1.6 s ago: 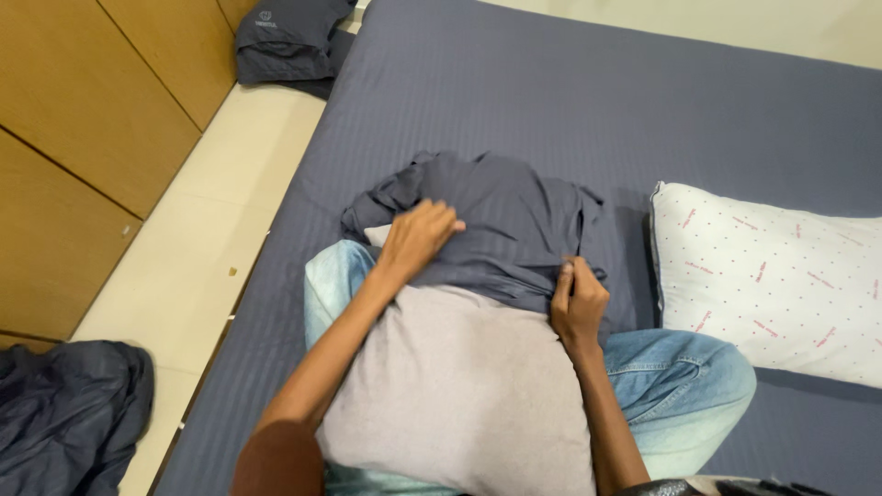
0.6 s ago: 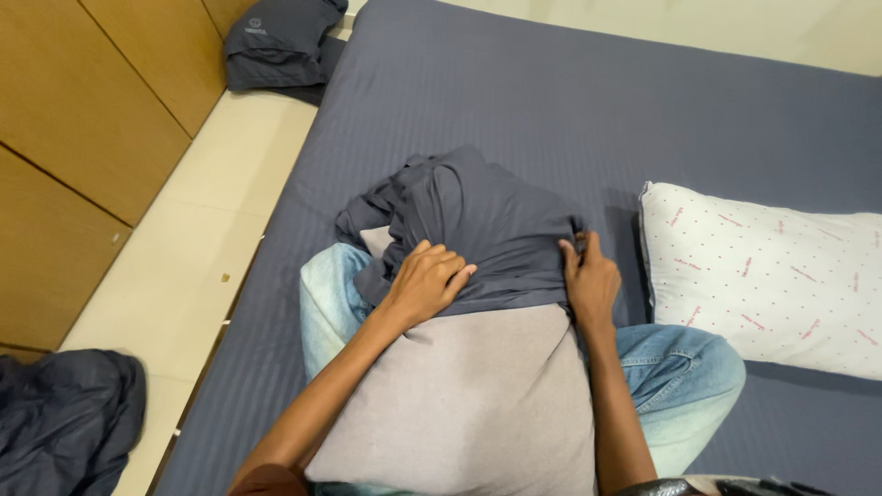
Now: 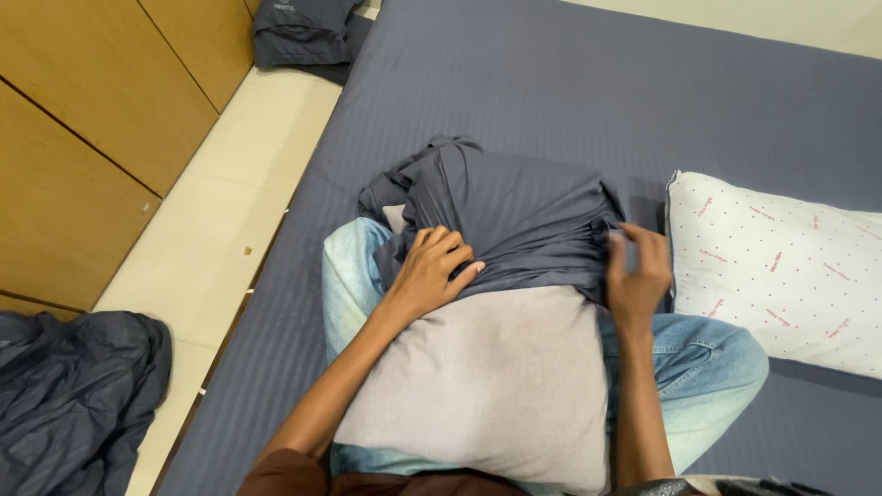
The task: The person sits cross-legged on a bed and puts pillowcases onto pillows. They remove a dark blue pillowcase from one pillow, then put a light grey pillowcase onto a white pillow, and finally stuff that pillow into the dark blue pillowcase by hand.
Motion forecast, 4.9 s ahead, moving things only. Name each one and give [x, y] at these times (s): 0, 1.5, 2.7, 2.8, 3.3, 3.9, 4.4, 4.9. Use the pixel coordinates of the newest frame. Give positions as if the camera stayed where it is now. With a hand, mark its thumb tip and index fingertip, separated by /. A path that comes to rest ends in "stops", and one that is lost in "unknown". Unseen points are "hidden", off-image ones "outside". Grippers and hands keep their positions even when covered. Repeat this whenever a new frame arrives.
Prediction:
dark blue pillowcase with logo: [517, 223] [542, 98] [500, 216] [507, 217] [500, 217] [514, 213] [495, 208] [515, 213]
light grey pillow: [489, 375] [544, 333] [489, 374] [493, 373] [492, 374] [505, 357] [488, 360] [488, 376]
left hand: [481, 268]/[469, 260] [731, 199]/[748, 121] [458, 263]/[449, 267] [468, 284]/[448, 288] [474, 277]/[444, 289] [601, 273]/[600, 267] [563, 267]/[558, 248] [506, 257]/[485, 261]
right hand: [608, 244]/[620, 231] [639, 290]/[659, 270] [577, 234]/[581, 226] [574, 233]/[579, 223] [589, 178]/[602, 191] [633, 267]/[638, 260] [592, 272]/[591, 266] [568, 245]/[570, 227]

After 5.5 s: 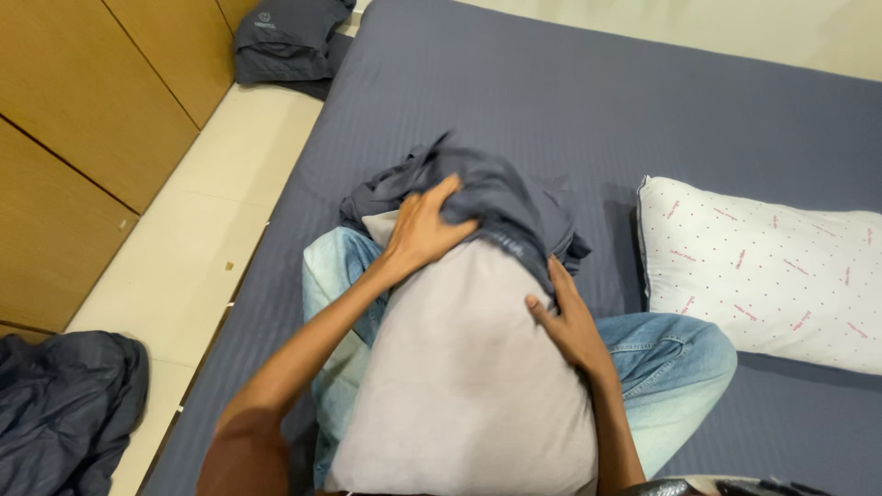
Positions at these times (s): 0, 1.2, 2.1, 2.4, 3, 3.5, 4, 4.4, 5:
dark blue pillowcase with logo: [496, 207] [495, 227] [515, 231] [481, 239] [478, 229] [535, 227] [502, 203] [473, 219] [495, 221]
light grey pillow: [469, 355] [469, 365] [468, 381] [473, 398] [467, 387] [471, 320] [443, 360] [449, 373] [448, 354]
left hand: [482, 219]/[468, 181] [462, 203]/[447, 190] [432, 263]/[430, 240] [456, 301]/[444, 307] [467, 286]/[446, 273] [570, 174]/[566, 140] [479, 288]/[467, 252] [428, 299]/[420, 280] [428, 279]/[405, 221]
right hand: [541, 287]/[556, 259] [545, 255]/[548, 252] [510, 292]/[546, 289] [518, 283]/[505, 260] [496, 345]/[539, 291] [705, 276]/[703, 265] [531, 281]/[529, 262] [542, 278]/[538, 238] [542, 309]/[552, 279]

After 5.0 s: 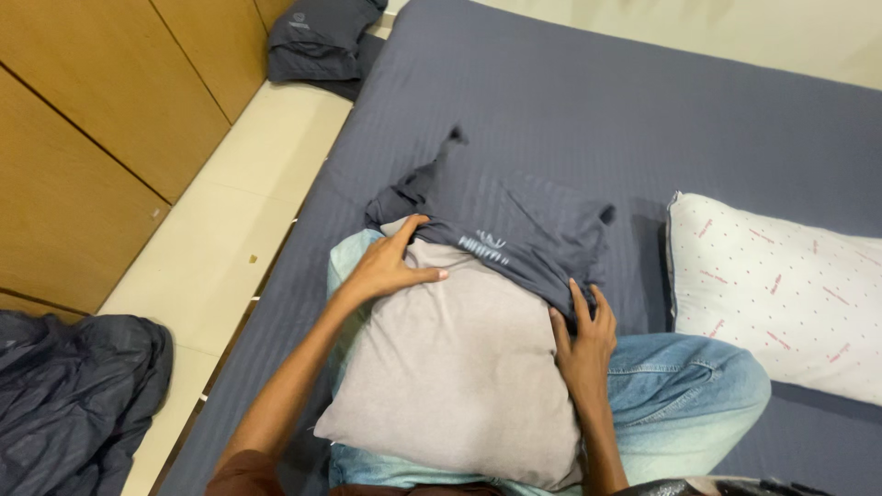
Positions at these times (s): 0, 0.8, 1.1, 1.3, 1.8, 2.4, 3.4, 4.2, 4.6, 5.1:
dark blue pillowcase with logo: [517, 220] [515, 227] [495, 231] [490, 234] [502, 237] [490, 113] [527, 228] [489, 255] [490, 263] [514, 131]
light grey pillow: [462, 351] [461, 361] [472, 387] [464, 392] [455, 393] [488, 318] [471, 375] [458, 406] [456, 414] [508, 329]
left hand: [447, 275]/[427, 215] [435, 252]/[440, 223] [456, 313]/[445, 298] [430, 336]/[421, 300] [432, 301]/[418, 295] [576, 229]/[560, 158] [477, 278]/[461, 247] [415, 333]/[411, 306] [401, 390]/[400, 338] [658, 305]/[693, 247]
right hand: [559, 312]/[571, 282] [545, 302]/[544, 288] [562, 298]/[565, 265] [560, 299]/[561, 287] [555, 329]/[539, 300] [540, 324]/[531, 309] [550, 293]/[561, 279] [549, 343]/[547, 315] [535, 404]/[558, 355] [572, 364]/[597, 343]

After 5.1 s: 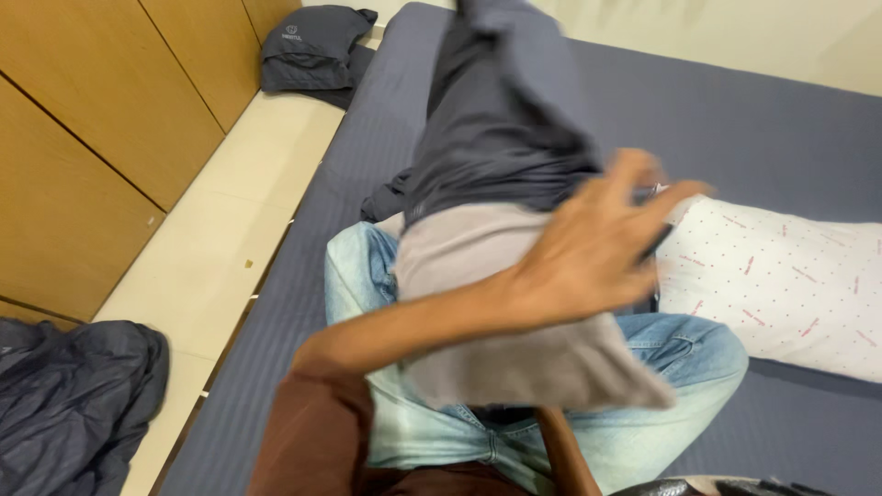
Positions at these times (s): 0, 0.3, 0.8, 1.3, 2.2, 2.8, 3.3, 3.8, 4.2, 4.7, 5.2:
dark blue pillowcase with logo: [503, 124] [461, 156] [443, 178] [478, 165] [529, 210] [534, 210] [542, 203] [530, 199] [510, 191] [508, 237] [524, 236]
light grey pillow: [503, 310] [520, 276] [512, 312] [502, 288] [491, 310] [506, 304] [507, 270] [515, 285] [507, 282] [530, 352] [597, 313]
left hand: [637, 270]/[665, 214] [544, 212]/[546, 173] [484, 271]/[467, 256] [472, 221]/[478, 211] [489, 297]/[486, 248] [450, 206]/[452, 203] [418, 205]/[413, 196] [442, 194]/[444, 179] [426, 248]/[429, 234] [479, 361]/[517, 336] [627, 249]/[634, 244]
right hand: [566, 346]/[589, 326] [706, 333]/[720, 332] [531, 216]/[529, 199] [552, 226]/[560, 213] [593, 325]/[586, 307] [404, 325]/[412, 252] [458, 225]/[447, 181] [463, 219]/[473, 178] [441, 207]/[433, 187] [593, 334]/[589, 315] [638, 374]/[641, 336]

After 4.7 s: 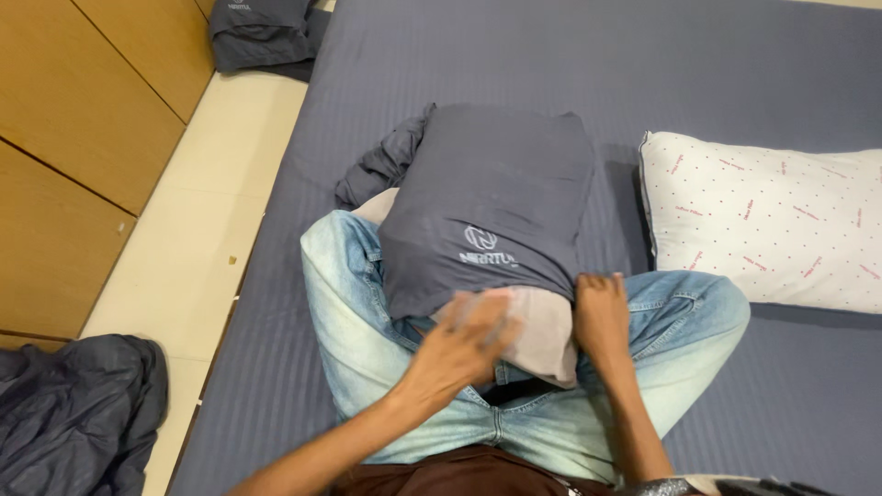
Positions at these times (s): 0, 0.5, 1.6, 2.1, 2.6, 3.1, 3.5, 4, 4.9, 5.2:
dark blue pillowcase with logo: [489, 207] [505, 206] [499, 250] [497, 255] [498, 254] [506, 253] [505, 254] [496, 254] [510, 263] [510, 256]
light grey pillow: [524, 324] [589, 278] [589, 365] [529, 361] [533, 364] [519, 342] [515, 343] [509, 345] hidden hidden
left hand: [473, 341]/[508, 312] [615, 207]/[621, 201] [362, 322]/[374, 295] [474, 410]/[477, 380] [399, 358]/[388, 342] [397, 285]/[400, 269] [403, 297]/[412, 286] [375, 326]/[389, 312] [420, 383]/[425, 382] [402, 337]/[402, 343]
right hand: [586, 296]/[581, 277] [636, 335]/[636, 297] [488, 308]/[488, 299] [470, 421]/[487, 394] [602, 403]/[605, 380] [577, 397]/[570, 378] [624, 372]/[595, 335] [583, 381]/[557, 349] [600, 379]/[599, 376] [615, 381]/[609, 372]

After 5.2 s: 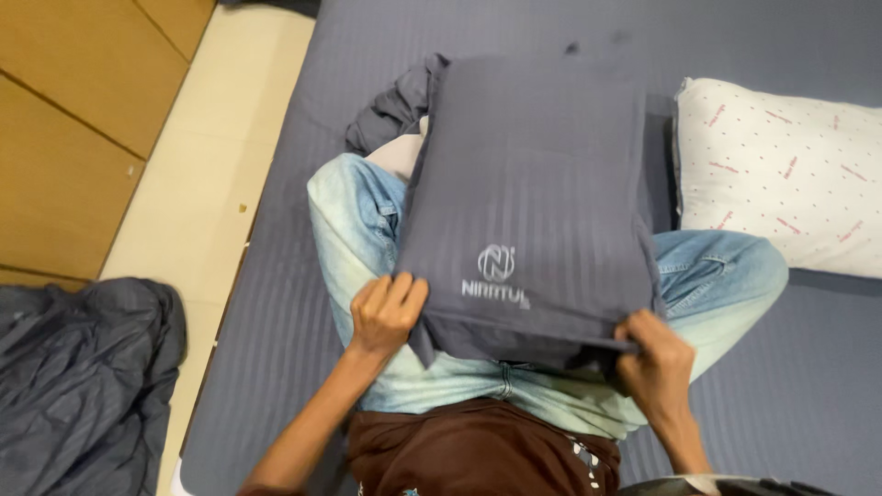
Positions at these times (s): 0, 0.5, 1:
left hand: [413, 287]/[413, 293] [421, 340]/[428, 334] [408, 325]/[400, 262]
right hand: [631, 340]/[626, 331] [642, 355]/[646, 334] [649, 335]/[648, 300]

